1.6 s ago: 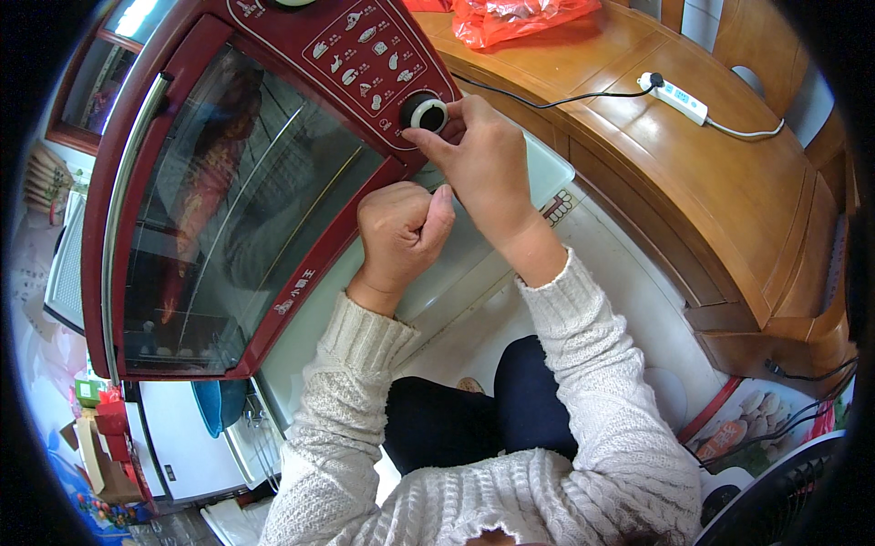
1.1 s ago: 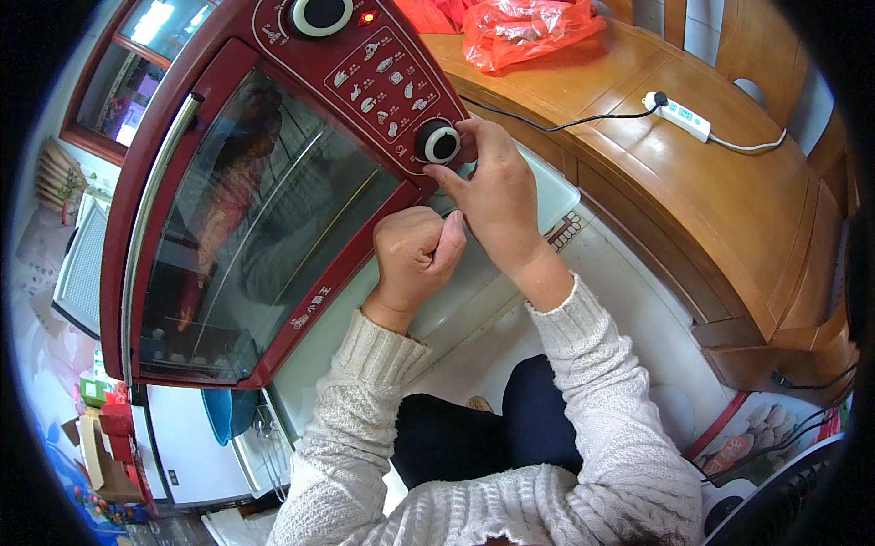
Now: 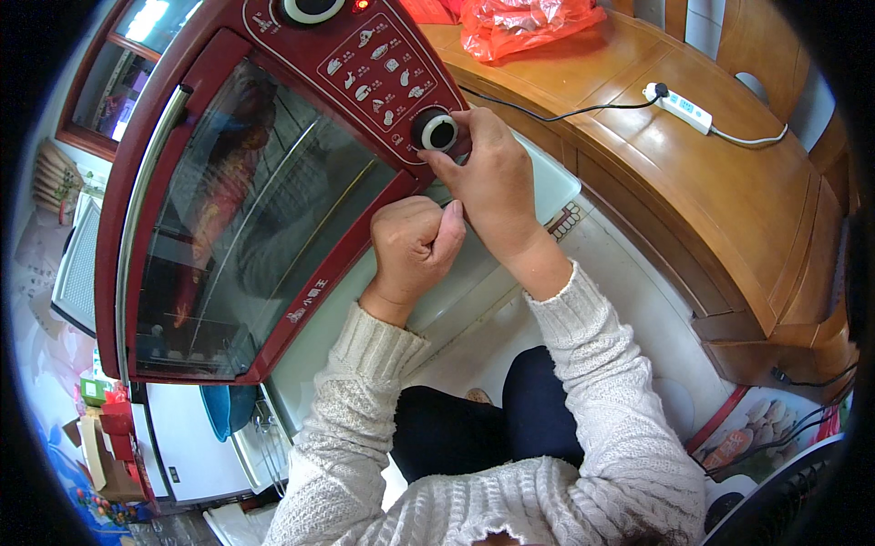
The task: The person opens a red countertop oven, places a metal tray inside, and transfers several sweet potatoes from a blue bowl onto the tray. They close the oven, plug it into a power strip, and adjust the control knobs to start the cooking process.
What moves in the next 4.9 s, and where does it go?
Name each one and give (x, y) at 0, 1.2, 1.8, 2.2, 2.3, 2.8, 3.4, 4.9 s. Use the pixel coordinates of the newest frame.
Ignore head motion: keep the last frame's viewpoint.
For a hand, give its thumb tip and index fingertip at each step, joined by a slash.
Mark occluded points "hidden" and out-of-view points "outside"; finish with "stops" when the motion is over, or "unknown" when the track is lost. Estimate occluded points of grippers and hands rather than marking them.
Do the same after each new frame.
right hand: (426, 156)/(457, 123) (452, 162)/(488, 171) (478, 213)/(499, 230) (469, 220)/(489, 232) (470, 221)/(491, 234) (441, 205)/(446, 194) (420, 148)/(444, 128) (434, 155)/(446, 126)

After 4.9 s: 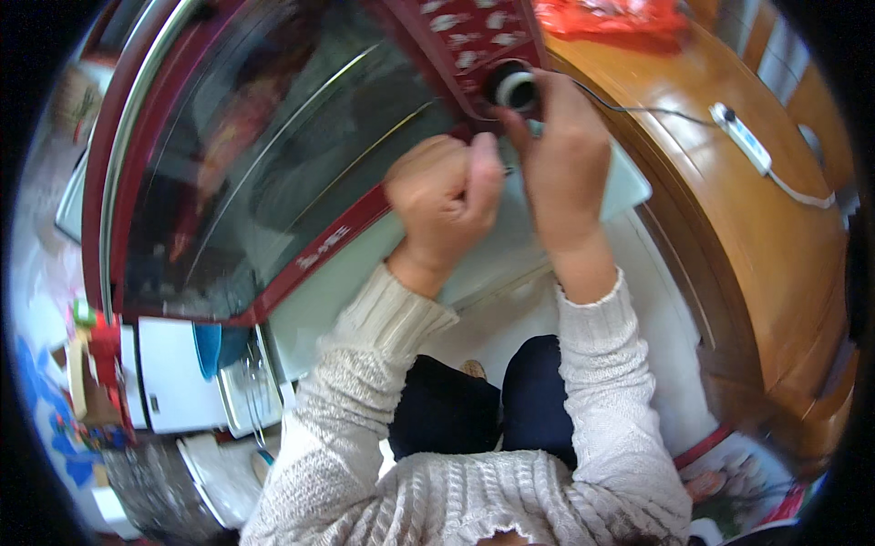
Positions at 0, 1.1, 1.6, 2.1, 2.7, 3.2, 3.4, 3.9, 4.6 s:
left hand: (484, 138)/(472, 186) (540, 150)/(524, 179) (553, 169)/(530, 193) (562, 189)/(527, 212) (551, 193)/(519, 215) (528, 176)/(504, 210) (525, 169)/(501, 205) (522, 163)/(499, 199) (527, 161)/(501, 199)
right hand: (510, 112)/(534, 85) (527, 105)/(559, 73) (565, 128)/(582, 72) (561, 127)/(580, 78) (551, 127)/(560, 79) (548, 129)/(556, 79) (543, 133)/(551, 80) (539, 129)/(545, 83) (540, 134)/(543, 121)

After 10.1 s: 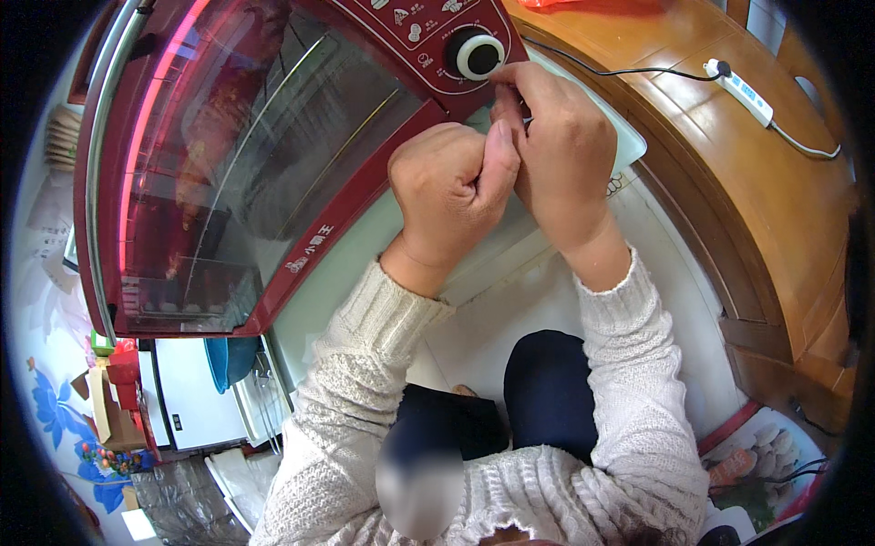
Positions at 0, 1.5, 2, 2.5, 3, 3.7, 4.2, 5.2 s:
left hand: (505, 133)/(479, 179) (496, 128)/(473, 176) (499, 127)/(475, 179) (513, 143)/(485, 190) (563, 375)/(539, 385) (531, 364)/(514, 380) (541, 363)/(523, 377) (530, 375)/(509, 388)
right hand: (502, 96)/(503, 83) (520, 87)/(472, 15) (526, 82)/(525, 51) (523, 84)/(522, 63) (520, 84)/(518, 68) (545, 129)/(541, 112) (553, 124)/(548, 113) (555, 123)/(548, 115)

